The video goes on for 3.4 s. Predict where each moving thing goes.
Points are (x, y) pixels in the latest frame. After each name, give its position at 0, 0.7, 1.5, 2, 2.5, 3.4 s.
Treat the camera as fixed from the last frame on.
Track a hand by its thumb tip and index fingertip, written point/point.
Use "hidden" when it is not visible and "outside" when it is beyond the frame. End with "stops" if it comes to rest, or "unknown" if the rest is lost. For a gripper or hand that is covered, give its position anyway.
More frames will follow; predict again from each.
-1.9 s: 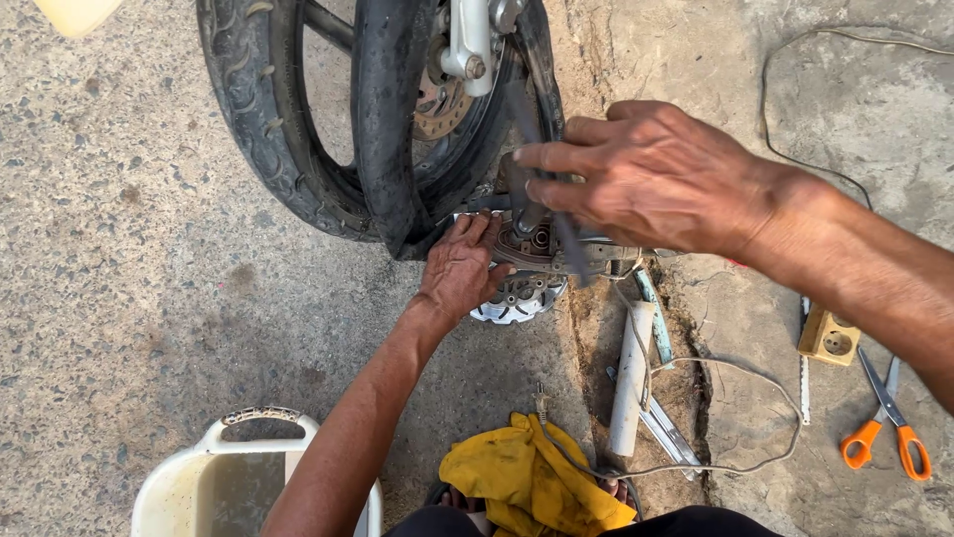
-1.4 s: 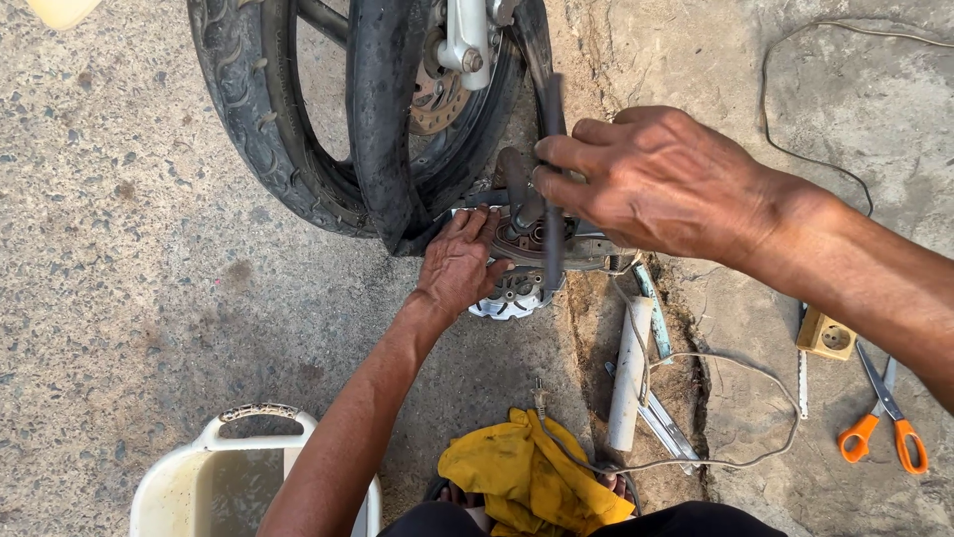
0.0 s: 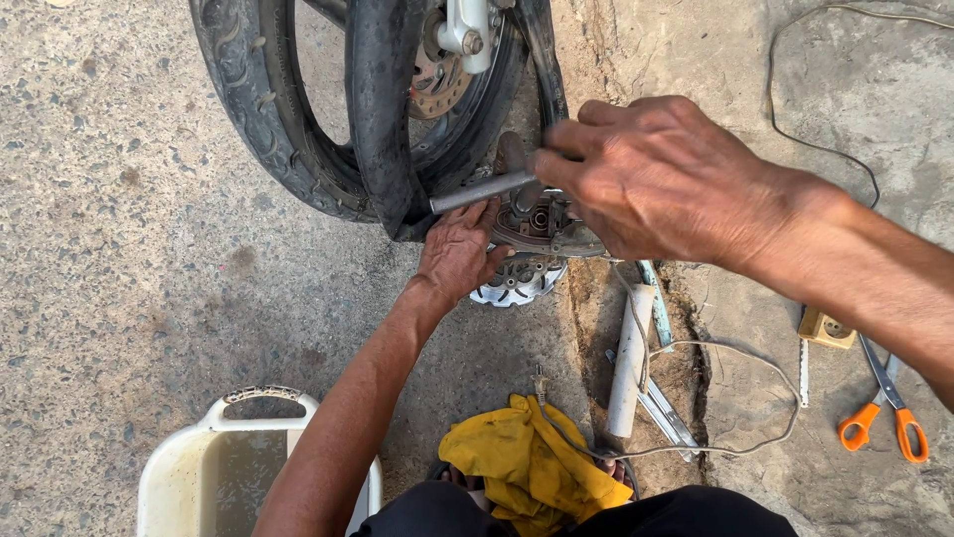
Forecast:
right hand: (582, 165)/(555, 157) (547, 194)/(580, 170) (551, 182)/(577, 164) (572, 167)/(538, 170) (538, 189)/(567, 187) (549, 202)/(512, 149)

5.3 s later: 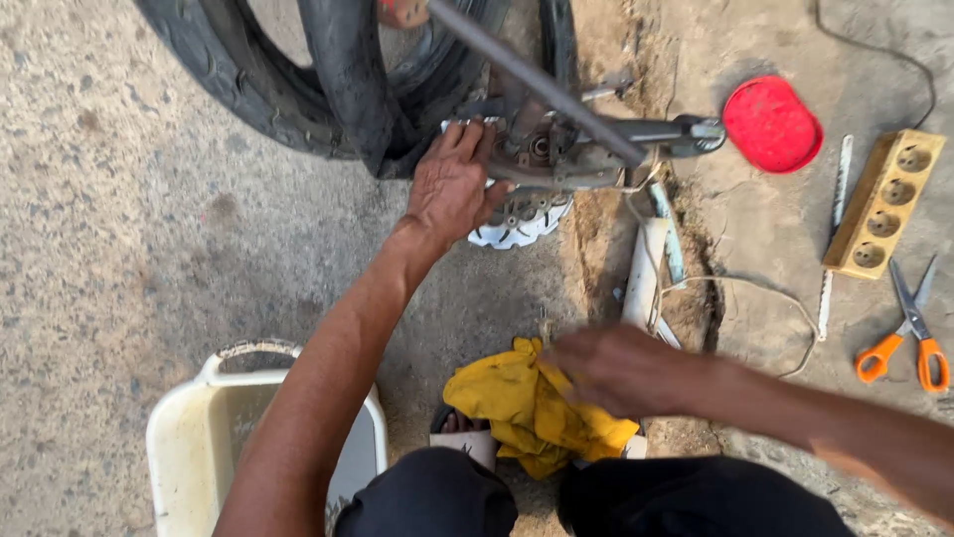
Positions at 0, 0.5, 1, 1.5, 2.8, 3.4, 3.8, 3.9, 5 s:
metal tire patch press with T-handle: (537, 149) (536, 139) (549, 131) (546, 129) (594, 37) (548, 131) (556, 115) (564, 100) (546, 122)
yellow cloth: (529, 406) (565, 413) (690, 467) (712, 502) (673, 521) stops
left hand: (502, 188)/(483, 126) (501, 192)/(487, 143) (429, 145)/(427, 146) (444, 68)/(454, 94) (539, 15)/(510, 38) (411, 180)/(472, 179) (618, 102)/(561, 134) (622, 76)/(563, 99) (377, 152)/(394, 159)
right hand: (583, 385)/(549, 346) (594, 412)/(580, 387) (753, 518)/(753, 492) (744, 447)/(745, 413) (591, 182)/(590, 199) (528, 169)/(566, 194) (444, 179)/(442, 206) (466, 177)/(465, 203) (492, 152)/(548, 189)

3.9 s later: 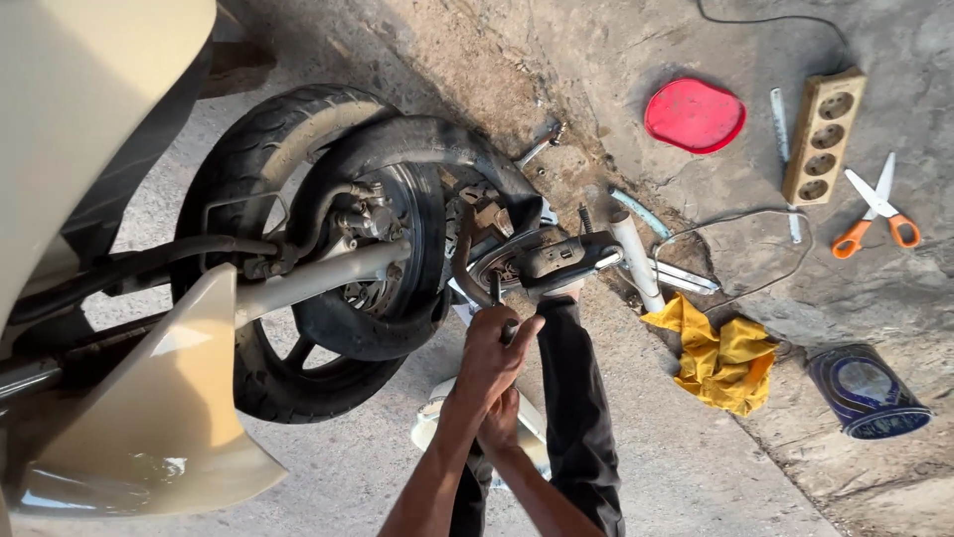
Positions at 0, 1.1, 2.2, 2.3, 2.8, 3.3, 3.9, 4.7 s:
metal tire patch press with T-handle: (510, 268) (506, 271) (531, 265) (532, 263) (539, 264) (545, 277) (544, 271) (539, 268)
grey power cord with plug: (811, 227) (811, 227) (811, 227) (811, 227) (810, 234) (809, 236) (773, 211) (770, 212)
left hand: (530, 324)/(507, 338) (434, 358)/(448, 383) (530, 285)/(523, 309) (525, 281)/(518, 297) (534, 284)/(516, 305) (529, 281)/(506, 292) (528, 282)/(510, 300) (529, 283)/(515, 298)
right hand: (483, 371)/(490, 363) (489, 383)/(524, 375) (565, 367)/(555, 354) (647, 359)/(641, 349) (629, 310)/(660, 289) (725, 335)/(720, 332) (824, 190)/(819, 211) (823, 181)/(811, 205)

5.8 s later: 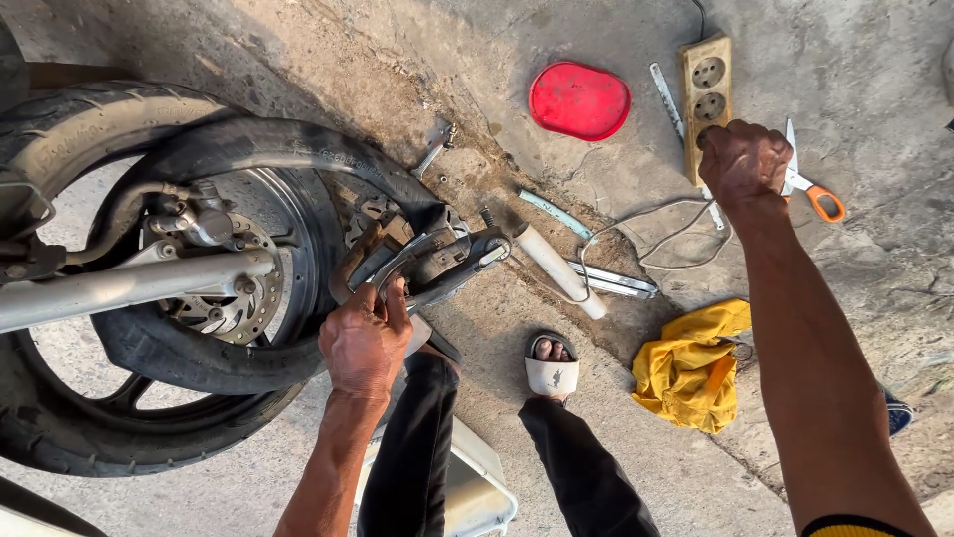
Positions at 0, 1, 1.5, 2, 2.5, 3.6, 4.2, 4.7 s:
metal tire patch press with T-handle: (417, 263) (411, 274) (414, 281) (417, 299) (421, 311) (407, 366) (411, 357) (407, 354)
left hand: (397, 283)/(386, 308) (399, 282)/(384, 305) (397, 278)/(373, 291) (398, 280)/(371, 285) (402, 270)/(365, 282) (343, 348)/(331, 339) (340, 343)/(330, 339) (341, 338)/(333, 333)
right hand: (706, 139)/(712, 148) (718, 146)/(721, 149) (704, 161)/(705, 157) (700, 166)/(712, 152) (693, 155)/(705, 144) (522, 416)/(513, 411) (531, 377)/(524, 367) (516, 381)/(504, 363)

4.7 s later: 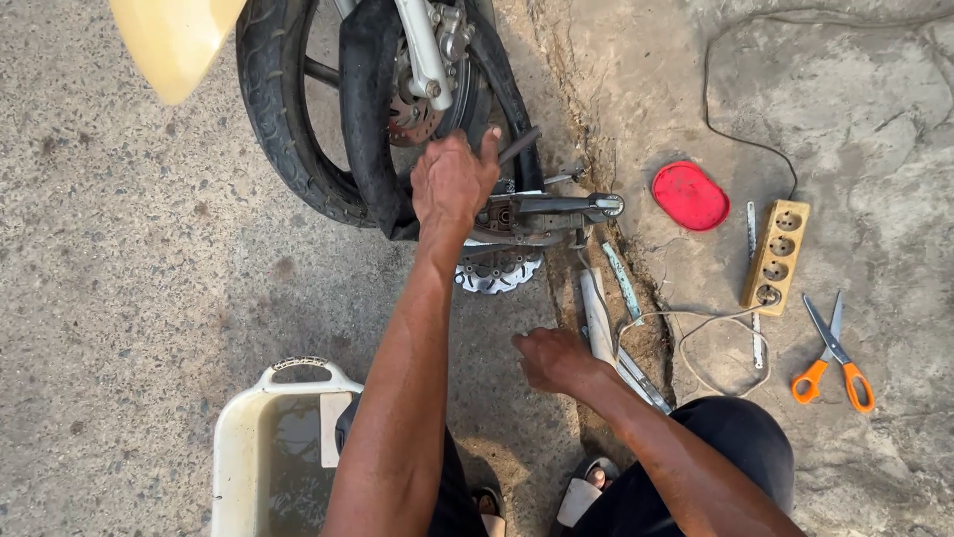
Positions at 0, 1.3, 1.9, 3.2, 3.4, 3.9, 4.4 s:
left hand: (495, 134)/(465, 155) (500, 128)/(469, 157) (458, 116)/(400, 71) (471, 109)/(427, 108) (471, 107)/(430, 111) (473, 108)/(435, 116) (474, 110)/(430, 120)
right hand: (530, 364)/(523, 348) (526, 347)/(520, 327) (528, 348)/(527, 338) stops

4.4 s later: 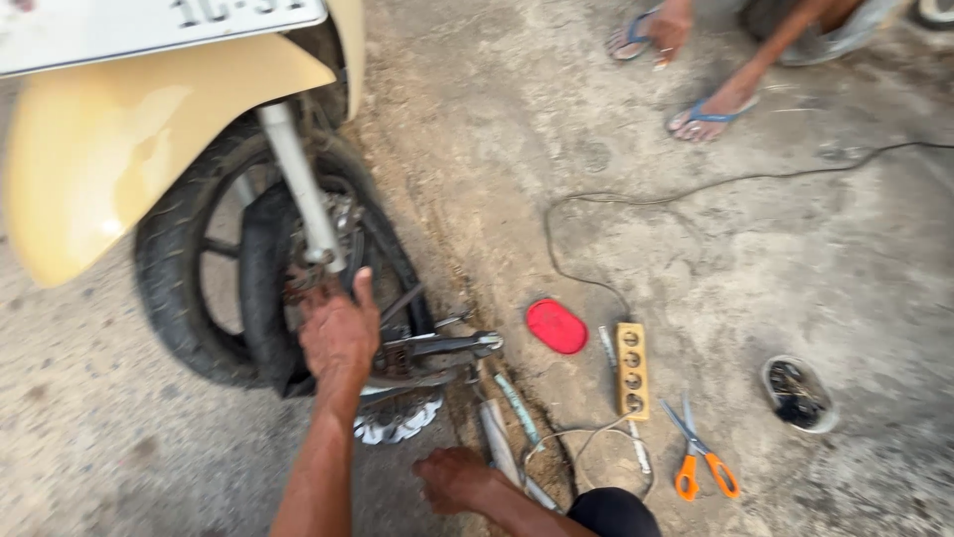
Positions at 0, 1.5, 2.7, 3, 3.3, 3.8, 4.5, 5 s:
left hand: (365, 273)/(326, 282) (372, 284)/(359, 312) (375, 289)/(358, 314) stops
right hand: (432, 496)/(427, 481) (342, 514)/(318, 445) (417, 513)/(384, 467) (427, 497)/(396, 454) (444, 488)/(411, 449) (465, 475)/(433, 446) (461, 468)/(433, 444) (457, 476)/(429, 450)

